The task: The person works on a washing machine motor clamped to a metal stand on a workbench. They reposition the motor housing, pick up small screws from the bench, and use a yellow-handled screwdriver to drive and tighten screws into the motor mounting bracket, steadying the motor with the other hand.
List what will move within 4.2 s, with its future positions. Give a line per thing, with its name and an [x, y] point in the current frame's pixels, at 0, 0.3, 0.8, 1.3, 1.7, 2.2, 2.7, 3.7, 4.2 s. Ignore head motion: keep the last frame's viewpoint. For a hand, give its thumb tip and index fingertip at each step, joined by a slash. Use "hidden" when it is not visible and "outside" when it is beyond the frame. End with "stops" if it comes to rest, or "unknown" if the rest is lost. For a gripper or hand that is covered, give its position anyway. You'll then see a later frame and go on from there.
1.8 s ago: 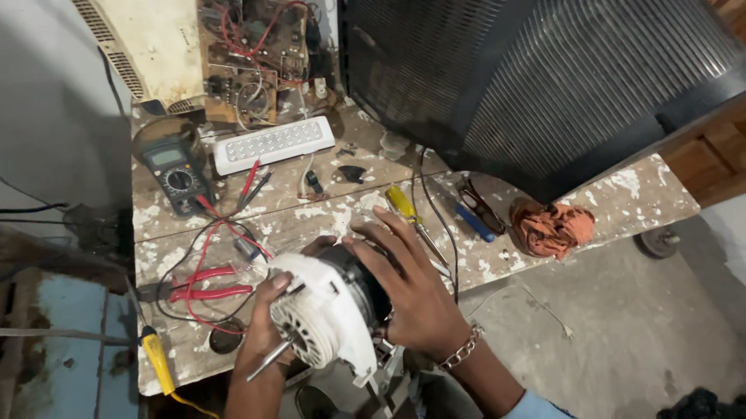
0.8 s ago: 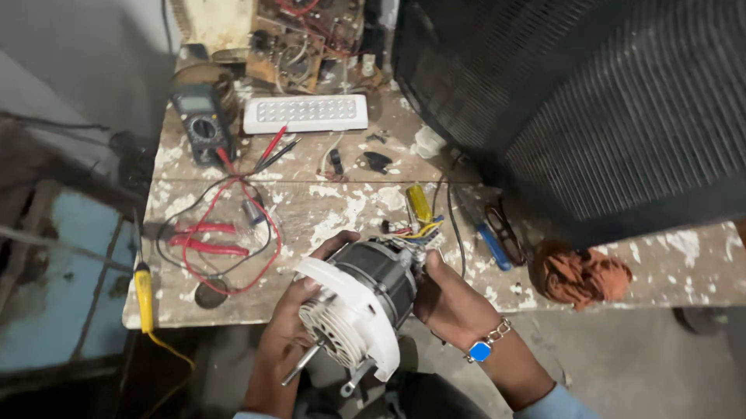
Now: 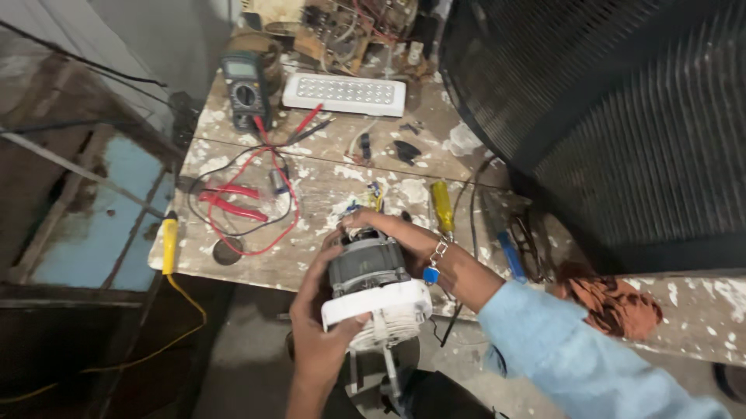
fan motor with white housing on stand: [372, 285] [350, 279] [342, 295] [342, 304] [349, 310] [353, 320] [365, 332] [310, 306] [305, 309]
left hand: [369, 314]/[343, 250] [356, 301]/[313, 252] [366, 315]/[304, 281] [404, 345]/[303, 286] [317, 364]/[253, 273] [290, 364]/[291, 256] [320, 408]/[347, 301] [315, 349]/[294, 280] [314, 339]/[294, 301]
right hand: [347, 218]/[339, 227] [300, 227]/[298, 241] [280, 262]/[281, 275] [302, 278]/[283, 285] [303, 290]/[279, 303] [282, 325]/[292, 329] [331, 304]/[307, 295] [350, 212]/[351, 221] [375, 310]/[373, 292]

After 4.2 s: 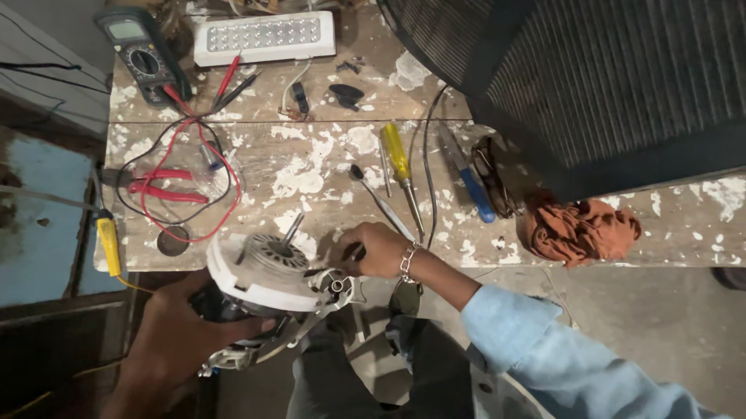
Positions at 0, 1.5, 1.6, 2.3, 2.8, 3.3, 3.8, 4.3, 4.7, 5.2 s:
fan motor with white housing on stand: [259, 289] [297, 277] [302, 277] [317, 281] [309, 278] [309, 278] [313, 276] [322, 275] [303, 287] [280, 294]
left hand: [271, 317]/[248, 281] [308, 312]/[269, 252] [315, 317]/[272, 253] [332, 326]/[290, 246] [312, 319]/[287, 249] [309, 313]/[295, 244] [310, 314]/[293, 251] [324, 310]/[301, 231] [260, 342]/[224, 323] [278, 331]/[281, 329]
right hand: [346, 272]/[343, 254] [344, 256]/[338, 255] [350, 242]/[338, 240] [343, 233]/[338, 230] [340, 229]/[332, 224] [343, 232]/[337, 224] [342, 230]/[334, 220] [349, 311]/[293, 223] [345, 308]/[297, 226] [332, 305]/[278, 232]

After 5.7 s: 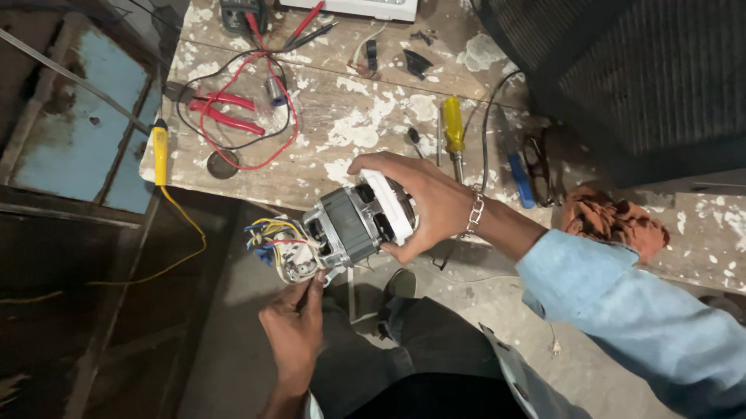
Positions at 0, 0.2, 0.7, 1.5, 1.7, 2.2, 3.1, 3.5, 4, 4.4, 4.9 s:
fan motor with white housing on stand: [356, 221] [354, 225] [353, 237] [364, 235] [370, 234] [375, 230] [369, 237] stops
left hand: [318, 279]/[315, 273] [320, 278]/[318, 269] [317, 271]/[313, 259] [333, 286]/[319, 283] [332, 299]/[291, 295] [399, 273]/[363, 190] [464, 217]/[465, 135] [503, 218]/[493, 151] [483, 241]/[474, 198] [429, 286]/[418, 268] [468, 252]/[458, 229]
right hand: [393, 249]/[352, 167] [391, 250]/[351, 171] [391, 263]/[348, 190] [393, 279]/[353, 190] [386, 272]/[353, 194] [375, 232]/[362, 177] [479, 187]/[503, 134] [526, 220]/[537, 162] [531, 226]/[541, 173] [516, 225]/[518, 178] [515, 243]/[511, 216]

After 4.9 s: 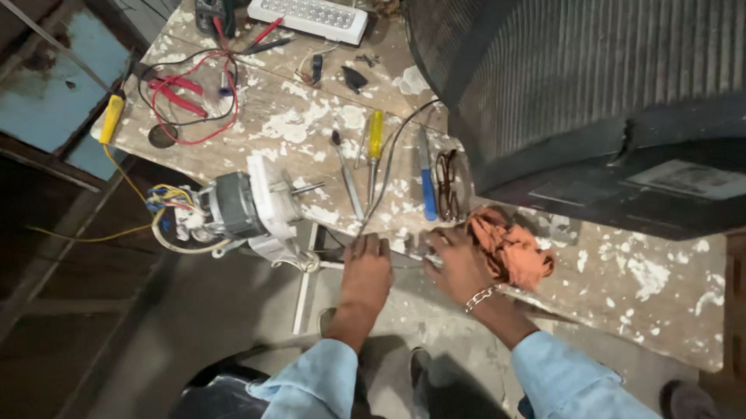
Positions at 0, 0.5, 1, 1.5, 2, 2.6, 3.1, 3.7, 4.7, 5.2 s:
yellow-handled screwdriver: [374, 157] [374, 157] [374, 157] [374, 157] [376, 157] [417, 109] [438, 239] [449, 239] [446, 249] [405, 257]
left hand: [389, 266]/[383, 241] [390, 264]/[383, 242] [391, 266]/[394, 244] [413, 262]/[411, 258] [419, 272]/[418, 274] [403, 266]/[403, 271] [399, 265]/[393, 251] [406, 270]/[404, 260] [415, 265]/[407, 251] [368, 260]/[373, 254]
right hand: [428, 260]/[427, 232] [424, 262]/[421, 231] [421, 245]/[420, 230] [382, 192]/[378, 178] [365, 155]/[380, 137] [398, 120]/[399, 106] [427, 247]/[433, 236] [445, 247]/[439, 233] [441, 256]/[436, 239] [383, 262]/[380, 259]

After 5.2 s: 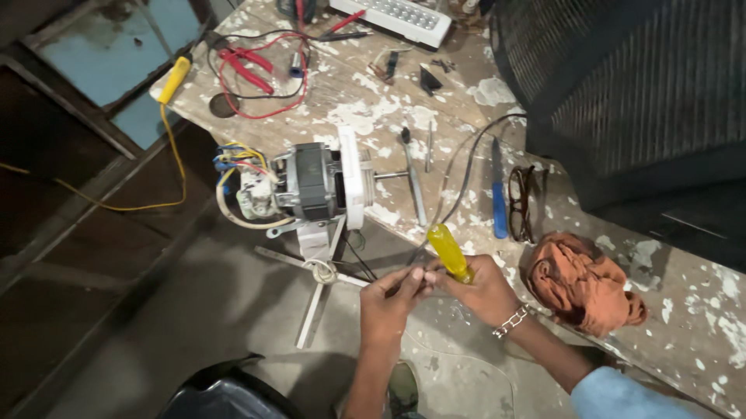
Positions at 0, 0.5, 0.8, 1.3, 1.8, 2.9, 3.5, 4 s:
fan motor with white housing on stand: [317, 182] [317, 182] [317, 182] [317, 182] [317, 182] [286, 174] [275, 164] [285, 161]
yellow-handled screwdriver: [462, 275] [417, 278] [402, 286] [405, 291] [390, 280] [377, 206] [382, 145] [364, 140]
small metal screw: [425, 274] [381, 282] [367, 283] [369, 291] [355, 274] hidden hidden hidden
left hand: [416, 272]/[420, 267] [372, 278]/[374, 275] [357, 286]/[363, 278] [358, 289]/[361, 282] [349, 232]/[277, 226] [313, 202]/[289, 178] [309, 148]/[172, 110] [289, 145]/[261, 98]
right hand: [433, 277]/[428, 274] [388, 282]/[385, 280] [377, 283]/[371, 285] [380, 291]/[372, 291] [365, 277]/[362, 269] [352, 195]/[352, 182] [360, 130]/[355, 124] [341, 138]/[343, 129]

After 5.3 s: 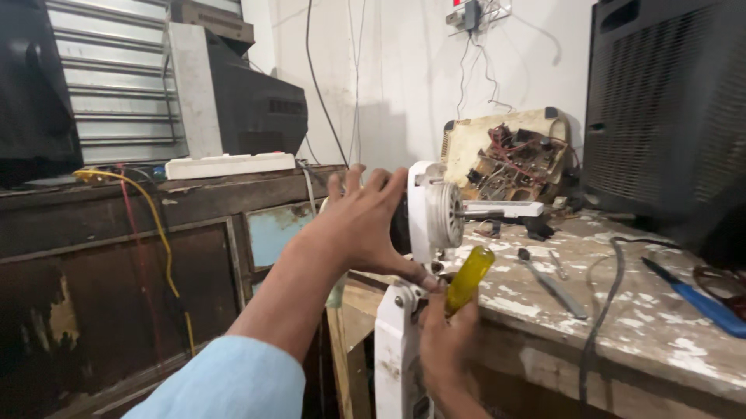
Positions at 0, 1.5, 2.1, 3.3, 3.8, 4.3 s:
fan motor with white housing on stand: [410, 214] [427, 220] [413, 217] stops
yellow-handled screwdriver: [455, 300] [457, 313] [456, 316] [485, 314] stops
left hand: [426, 293]/[402, 167] [440, 284]/[428, 183] [410, 266]/[394, 279] [452, 265]/[432, 264] [439, 264]/[429, 258] [441, 269]/[430, 270]
right hand: [438, 285]/[440, 285] [443, 303]/[455, 290] [441, 303]/[456, 302] [464, 291]/[467, 283] [454, 288]/[457, 285] [455, 288]/[461, 278]

